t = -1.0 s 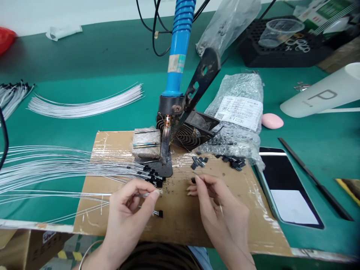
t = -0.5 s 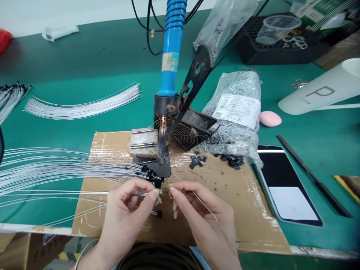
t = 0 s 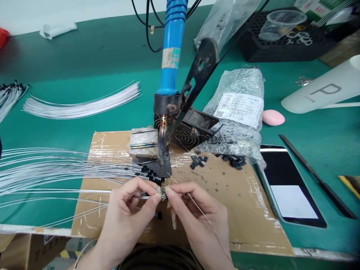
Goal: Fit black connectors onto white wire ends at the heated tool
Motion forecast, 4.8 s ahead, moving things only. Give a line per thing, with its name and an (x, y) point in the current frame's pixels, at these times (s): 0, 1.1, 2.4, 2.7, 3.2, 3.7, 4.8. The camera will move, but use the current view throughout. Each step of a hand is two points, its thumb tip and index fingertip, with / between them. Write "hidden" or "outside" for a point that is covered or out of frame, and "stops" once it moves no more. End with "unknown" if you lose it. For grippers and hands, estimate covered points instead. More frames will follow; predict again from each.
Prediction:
pair of white wires: (90, 191) (94, 182) (94, 170) stops
small black connector: (165, 193) (165, 182) (164, 170) stops
thin silver solder wire: (197, 207) (191, 216) (189, 197) (189, 197) (189, 199) (188, 203) (187, 204)
left hand: (158, 191)/(159, 201) (158, 181)/(156, 188) (156, 166)/(156, 170) stops
right hand: (166, 188)/(166, 195) (179, 192)/(182, 205) (173, 178)/(178, 192) (172, 178)/(178, 193) (171, 179)/(177, 193) (172, 180)/(175, 191) (170, 181)/(173, 191)

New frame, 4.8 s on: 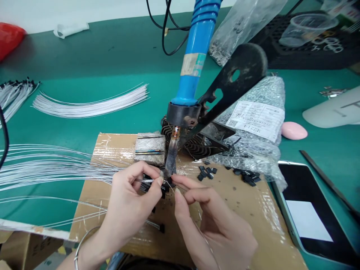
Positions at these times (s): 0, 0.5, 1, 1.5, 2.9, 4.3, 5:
left hand: (161, 179)/(161, 184) (161, 178)/(162, 184) (160, 180)/(160, 185) (161, 179)/(162, 185) (160, 180)/(162, 188) (160, 181)/(162, 188) (121, 154)/(127, 154)
right hand: (177, 194)/(180, 206) (176, 192)/(179, 204) (176, 192)/(179, 204) (176, 193)/(180, 206) (177, 189)/(177, 201) (175, 191)/(176, 201) (262, 197)/(251, 192)

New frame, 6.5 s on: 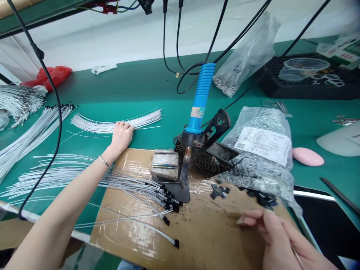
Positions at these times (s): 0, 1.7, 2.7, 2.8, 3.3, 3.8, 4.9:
thin silver solder wire: (296, 256) hidden outside outside outside (245, 269) (224, 233)
pair of white wires: (115, 129) (102, 191) (135, 223) (136, 222) (137, 214) (129, 214) (120, 199)
left hand: (136, 131)/(136, 125) (115, 194)/(111, 205) (135, 212)/(130, 224) (136, 210)/(132, 222) (124, 209)/(142, 215) (123, 215)/(140, 226) (178, 217)/(175, 229)
right hand: (259, 210)/(247, 213) (222, 232)/(219, 237) (214, 266)/outside (215, 266)/outside (215, 258)/outside (220, 250)/outside (235, 224)/(203, 225)

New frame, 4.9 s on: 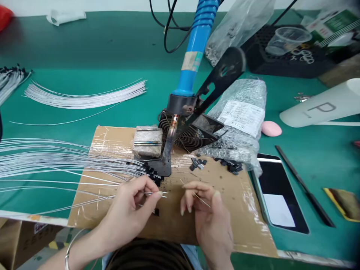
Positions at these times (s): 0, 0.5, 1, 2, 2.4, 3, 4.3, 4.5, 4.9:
thin silver solder wire: (200, 199) (188, 201) (189, 202) (190, 202) stops
left hand: (159, 191)/(156, 201) (157, 183)/(156, 193) (157, 183)/(154, 195) (156, 189)/(153, 202) (155, 187)/(153, 199) (155, 186)/(156, 198) (155, 185)/(158, 194) (154, 186)/(158, 194) (155, 188)/(160, 196)
right hand: (210, 190)/(182, 194) (166, 186)/(161, 183) (163, 185)/(158, 186) (165, 190)/(163, 199) (168, 189)/(163, 197) (168, 187)/(164, 196) (165, 187)/(159, 191) (165, 188)/(161, 193) (166, 189)/(163, 196)

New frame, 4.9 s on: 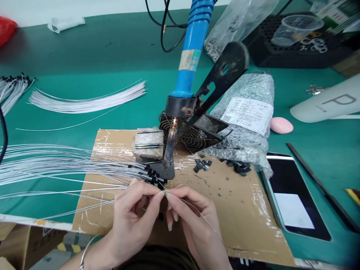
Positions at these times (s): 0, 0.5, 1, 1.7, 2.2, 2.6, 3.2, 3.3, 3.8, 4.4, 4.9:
thin silver solder wire: (196, 210) (199, 207) (200, 210) (244, 211) (228, 203) (232, 203) (219, 203) (208, 202) (197, 203) (198, 205) (191, 197)
pair of white wires: (93, 187) (92, 187) (94, 187) (92, 190) (91, 189) (91, 191) (95, 188) (95, 186) (96, 184) (99, 181) (100, 177)
small black connector: hidden hidden hidden hidden (202, 168) (208, 171) (186, 185) (177, 187) (167, 187) (167, 186) (169, 180)
left hand: (158, 193)/(162, 201) (159, 194)/(163, 205) (159, 193)/(164, 201) (154, 186)/(156, 188) (156, 184)/(157, 188) (155, 185)/(158, 190) (159, 183)/(160, 190) (161, 184)/(162, 191) (162, 185)/(162, 194) (162, 183)/(162, 193) (162, 179)/(163, 186)
right hand: (169, 194)/(166, 201) (169, 195)/(167, 204) (172, 194)/(167, 204) (219, 178)/(203, 173) (205, 171)/(205, 171) (209, 171)/(207, 174) (187, 181)/(187, 178) (178, 182)/(176, 182) (169, 183)/(165, 184) (170, 183)/(166, 186) (191, 186)/(183, 181)

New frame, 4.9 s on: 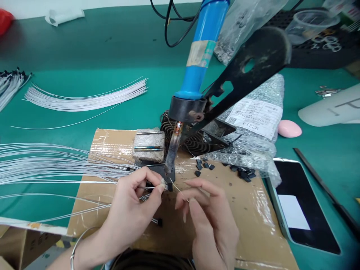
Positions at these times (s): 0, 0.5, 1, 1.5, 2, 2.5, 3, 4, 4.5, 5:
thin silver solder wire: (192, 206) (200, 218) (202, 214) (205, 214) (205, 214) (203, 213) (201, 214) stops
pair of white wires: (96, 182) (94, 179) (94, 175) stops
small black connector: (170, 187) (168, 180) stops
left hand: (162, 185)/(162, 193) (161, 178)/(159, 186) (161, 172)/(161, 180) (161, 172)/(162, 180) (161, 171)/(161, 180) (160, 172)/(161, 181) (160, 173)/(161, 181) stops
right hand: (193, 194)/(184, 188) (183, 193)/(185, 209) (180, 186)/(185, 204) (182, 186)/(187, 204) (181, 186)/(188, 205) (180, 187)/(187, 205) (179, 187)/(185, 206) stops

